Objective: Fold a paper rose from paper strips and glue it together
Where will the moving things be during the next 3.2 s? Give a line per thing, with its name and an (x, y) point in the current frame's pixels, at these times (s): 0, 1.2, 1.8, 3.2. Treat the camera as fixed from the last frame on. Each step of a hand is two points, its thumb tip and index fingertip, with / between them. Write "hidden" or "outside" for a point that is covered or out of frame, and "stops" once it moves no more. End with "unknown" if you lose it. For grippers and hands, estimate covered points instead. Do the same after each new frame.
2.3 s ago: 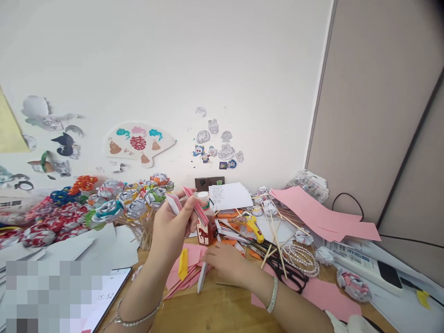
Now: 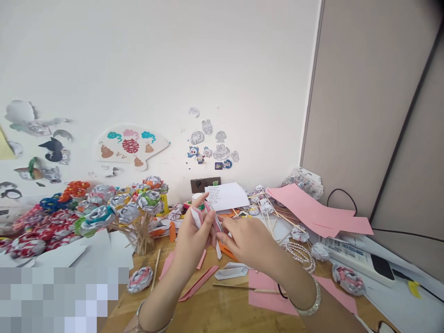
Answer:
bundle of folded pink and white paper strips: (207, 217) (199, 212) (201, 226) (200, 219)
left hand: (217, 208)/(209, 195) (204, 203)/(200, 190) (191, 210)/(208, 192) (200, 211)/(211, 209)
right hand: (219, 232)/(225, 232) (227, 225)/(223, 234) (218, 232)/(214, 241) (211, 238)/(210, 254)

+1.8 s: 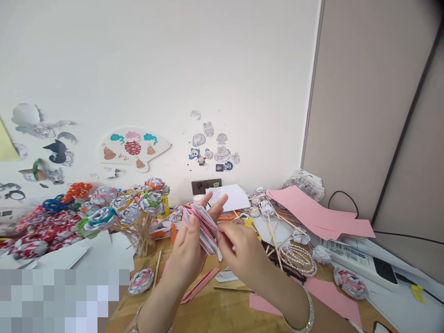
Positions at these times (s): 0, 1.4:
left hand: (194, 211)/(210, 194) (203, 213)/(213, 211)
right hand: (220, 233)/(215, 243) (212, 240)/(212, 255)

